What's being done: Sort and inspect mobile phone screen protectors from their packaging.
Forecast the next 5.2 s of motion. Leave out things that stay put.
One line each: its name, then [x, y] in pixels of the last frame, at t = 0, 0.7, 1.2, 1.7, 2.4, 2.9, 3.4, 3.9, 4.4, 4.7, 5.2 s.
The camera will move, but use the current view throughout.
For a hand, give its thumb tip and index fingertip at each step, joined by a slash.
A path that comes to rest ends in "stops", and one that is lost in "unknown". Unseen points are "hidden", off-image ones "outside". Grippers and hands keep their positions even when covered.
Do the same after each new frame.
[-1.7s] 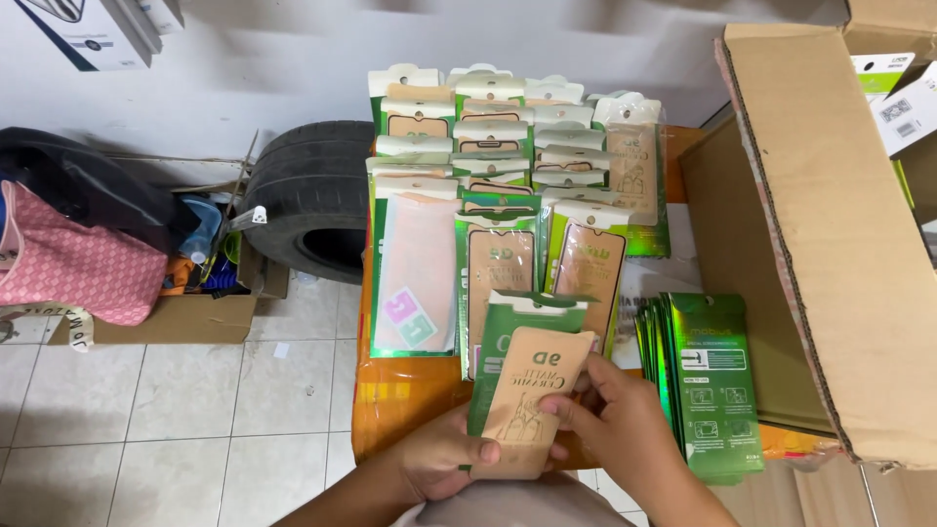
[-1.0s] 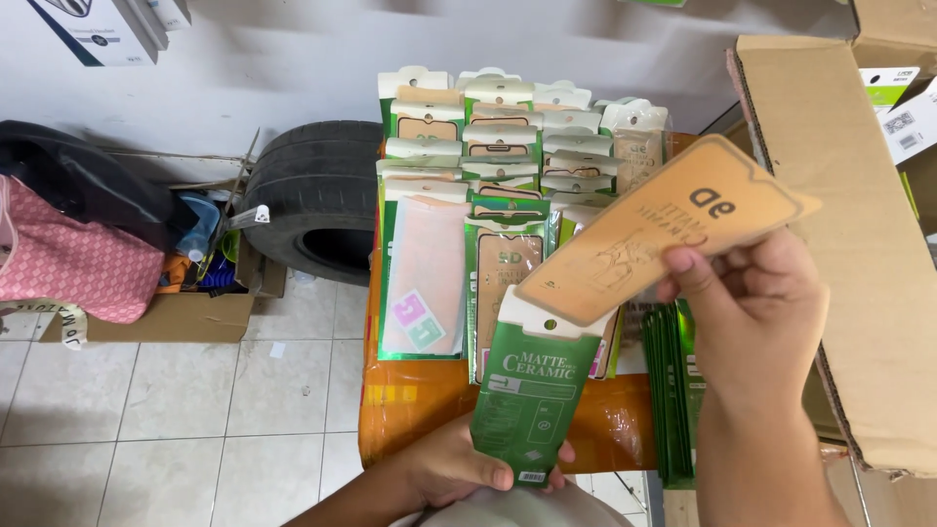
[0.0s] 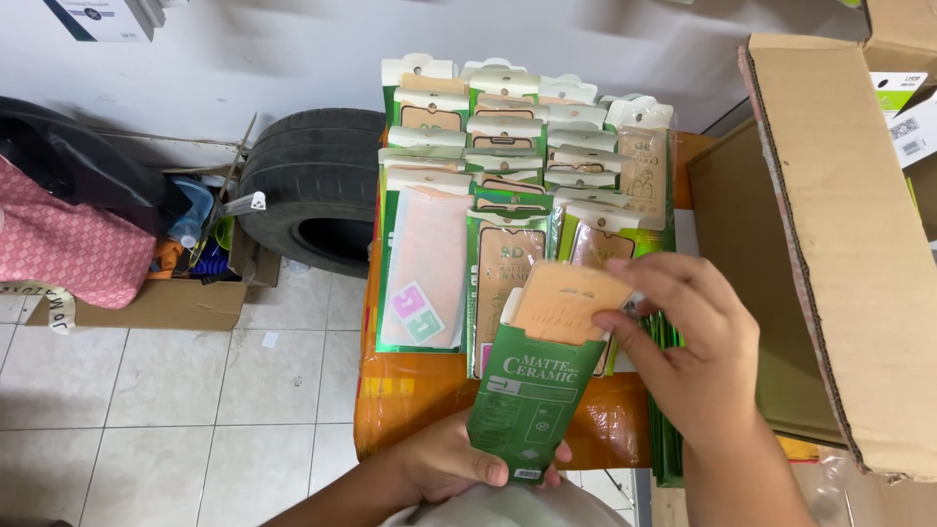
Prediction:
green Matte Ceramic sleeve: [530, 392] [527, 395] [526, 393] [526, 393] [529, 392] [667, 392] [743, 417] [747, 386] [734, 385] stops
9D screen protector with pink and green wipes: [505, 271] [505, 271] [505, 271] [505, 271] [505, 271] [505, 271] [505, 271] [505, 271] [505, 271] [505, 271] [519, 319]
shiny green Mobius sleeve: [508, 220] [508, 220] [508, 220] [508, 220] [508, 220] [508, 220] [508, 220] [508, 220] [508, 220] [508, 220] [516, 301]
left hand: [503, 474]/[556, 428] [501, 472]/[557, 422] [503, 476]/[560, 423] [521, 490]/[558, 448] [513, 455]/[550, 425] [646, 443]/[656, 400] [690, 492]/[665, 407] [659, 467]/[668, 427] [450, 387]/[468, 345] [453, 392]/[459, 345] [460, 400]/[480, 368]
right hand: [600, 309]/[625, 260] [571, 357]/[566, 330] [593, 340]/[581, 322] [566, 348]/[560, 332] [559, 377]/[556, 329] [628, 450]/[719, 376] [745, 443]/[770, 419] [698, 430]/[746, 396] [564, 392]/[572, 357] [540, 387]/[551, 357] [556, 392]/[567, 352]

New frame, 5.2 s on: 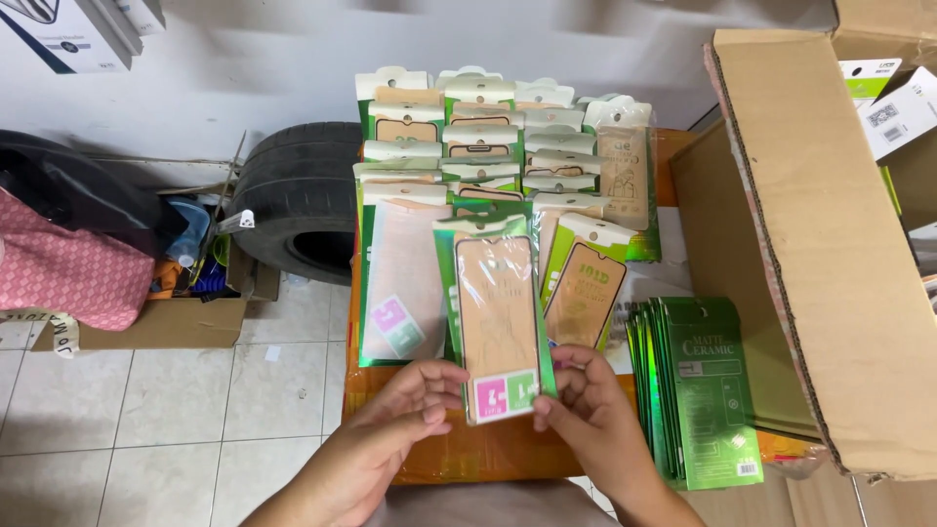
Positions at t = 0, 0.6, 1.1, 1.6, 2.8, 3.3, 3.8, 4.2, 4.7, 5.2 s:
9D screen protector with pink and green wipes: [499, 328] [488, 416] [547, 388] [592, 269] [535, 301] [518, 337] hidden hidden hidden hidden
shiny green Mobius sleeve: [493, 310] [490, 385] [484, 383] [512, 418] [509, 417] stops
left hand: [440, 412]/[464, 378] [480, 363]/[478, 294] [465, 342]/[468, 280] [502, 378]/[503, 312] [501, 383]/[493, 307] [501, 381]/[487, 306] [502, 383]/[476, 300] [506, 386]/[490, 306] [506, 389]/[488, 308] [510, 390]/[498, 315]
right hand: [543, 399]/[553, 357] [524, 428]/[532, 416] [567, 410]/[563, 400] [598, 301]/[610, 294] [565, 302]/[574, 239] [559, 338]/[546, 316] [551, 368]/[534, 349] [543, 355]/[541, 326] [535, 349]/[537, 332] [528, 366]/[529, 334]

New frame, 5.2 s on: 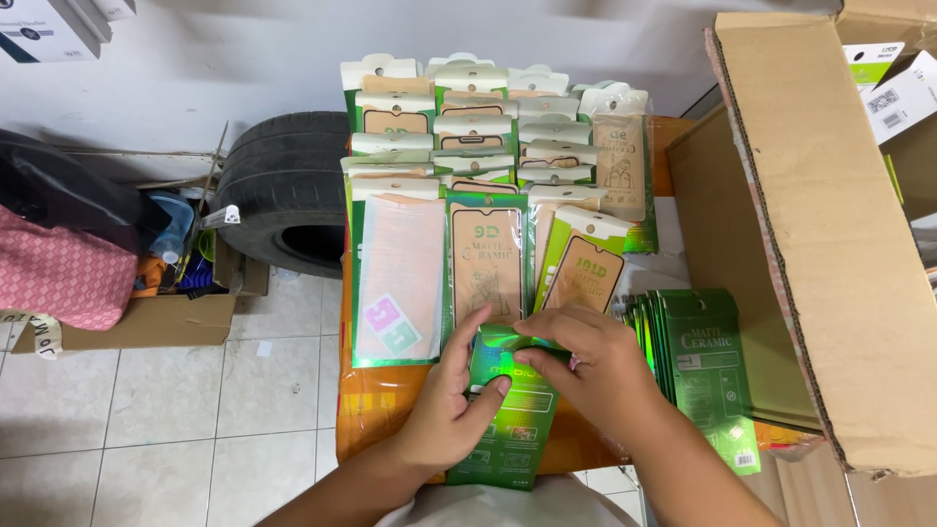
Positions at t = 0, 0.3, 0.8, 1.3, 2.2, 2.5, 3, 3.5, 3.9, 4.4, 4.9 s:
shiny green Mobius sleeve: [505, 405] [505, 407] [506, 408] [507, 409] [519, 418] [522, 420] [517, 419] [516, 416] [556, 398] [707, 399] [729, 395]
left hand: [505, 385]/[492, 310] [507, 387]/[494, 310] [505, 385]/[491, 310] [510, 392]/[494, 310] [524, 416]/[519, 357] [528, 422]/[518, 368] [524, 414]/[512, 350] [508, 421]/[511, 373] [532, 388]/[515, 303] [682, 445]/[704, 350] [696, 510]/[712, 383]
right hand: [522, 360]/[524, 329] [528, 353]/[524, 329] [531, 350]/[523, 328] [532, 344]/[527, 325] [538, 368]/[534, 344] [541, 373]/[531, 350] [540, 368]/[525, 353] [554, 407]/[546, 358] [614, 437]/[622, 370] [745, 450]/[749, 437] [763, 445]/[776, 436]

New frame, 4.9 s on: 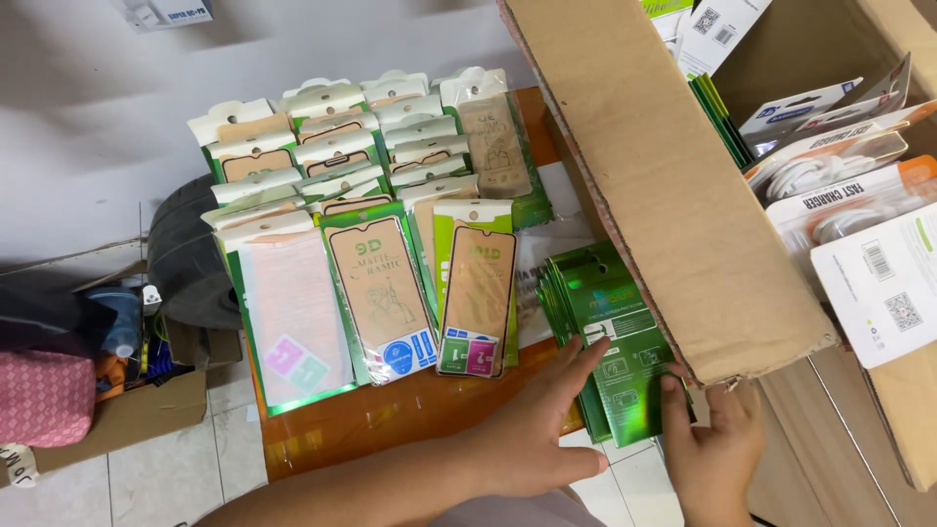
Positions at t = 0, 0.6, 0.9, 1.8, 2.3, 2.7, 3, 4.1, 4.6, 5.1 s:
shiny green Mobius sleeve: [622, 344] [609, 330] [604, 339] stops
101D screen protector: [476, 300] [476, 300] [476, 300] [483, 310] [437, 393] [442, 416] [449, 423] [453, 261] [444, 272] [457, 271]
lime green Mobius sleeve: [474, 284] [474, 284] [474, 284] [474, 284] [401, 369] [406, 415] [392, 409] [431, 430] stops
left hand: [602, 465]/[601, 339] [521, 463]/[528, 352] [475, 433]/[450, 339] [478, 430]/[462, 349] [402, 386]/[386, 316] [401, 404]/[385, 332] [379, 402]/[351, 324] [418, 425]/[383, 330] [416, 430]/[367, 334] [421, 430]/[375, 335]
right hand: [672, 381]/[681, 369] [588, 391]/[611, 340] [497, 407]/[502, 334] [502, 368]/[501, 331] [497, 441]/[484, 413] [477, 418]/[487, 381] [470, 415]/[468, 379] [465, 273]/[481, 258] [455, 287]/[453, 256] [466, 282]/[459, 248]

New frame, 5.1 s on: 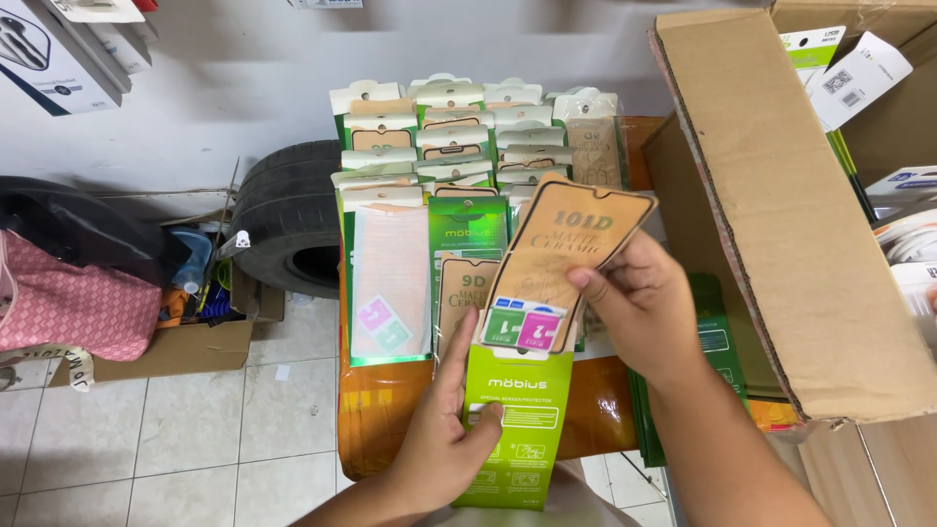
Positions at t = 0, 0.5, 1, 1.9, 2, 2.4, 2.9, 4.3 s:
101D screen protector: [561, 266] [535, 286] [525, 282] [497, 341] [497, 344] [490, 349] hidden hidden
lime green Mobius sleeve: [511, 417] [509, 418] [506, 422] [498, 414] [499, 415] [494, 413] [488, 421] [486, 425]
left hand: [498, 409]/[472, 311] [498, 410]/[474, 310] [491, 412]/[467, 312] [487, 407]/[459, 308] [486, 408]/[458, 310] [480, 408]/[453, 310] [468, 435]/[529, 372] [496, 436]/[527, 393]
right hand: [571, 278]/[571, 245] [554, 304]/[552, 276] [550, 259]/[555, 194] [533, 344]/[520, 323] [536, 346]/[518, 330] [537, 353]/[512, 343] [520, 372]/[500, 361] [510, 369]/[496, 354]

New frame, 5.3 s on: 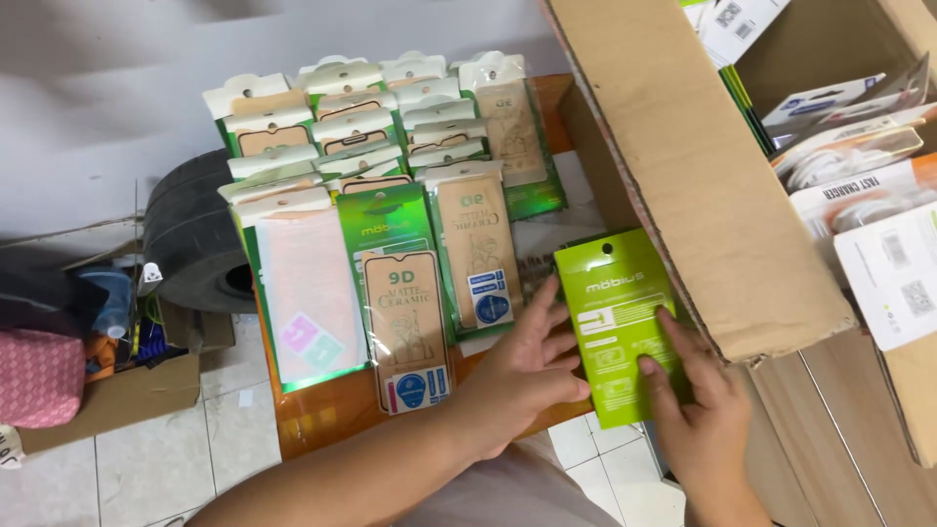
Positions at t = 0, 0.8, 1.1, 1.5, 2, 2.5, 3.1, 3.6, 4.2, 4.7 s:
lime green Mobius sleeve: [622, 328] [630, 316] [635, 313] [634, 323] stops
9D screen protector with blue stickers: [408, 331] [408, 331] [408, 331] [408, 331] [399, 331] [412, 339] [430, 352] [446, 404] [457, 407] [533, 214]
shiny green Mobius sleeve: [389, 256] [389, 256] [389, 256] [389, 256] [378, 262] [383, 263] [398, 258] [425, 325] [400, 309] [443, 387]
left hand: [584, 384]/[560, 280] [604, 407]/[584, 302] [470, 416]/[468, 314] [385, 444]/[387, 355] [389, 437]/[393, 354] [387, 436]/[382, 340] [385, 434]/[399, 350] [391, 385]/[366, 302] [348, 326]/[318, 237] [411, 372]/[410, 282]
right hand: [639, 363]/[659, 317] [609, 372]/[636, 327] [587, 369]/[594, 337] [454, 390]/[463, 358] [442, 392]/[450, 347] [440, 367]/[465, 307] [466, 351]/[474, 322] [498, 401]/[481, 388] [495, 419]/[487, 409] [526, 281]/[523, 265]

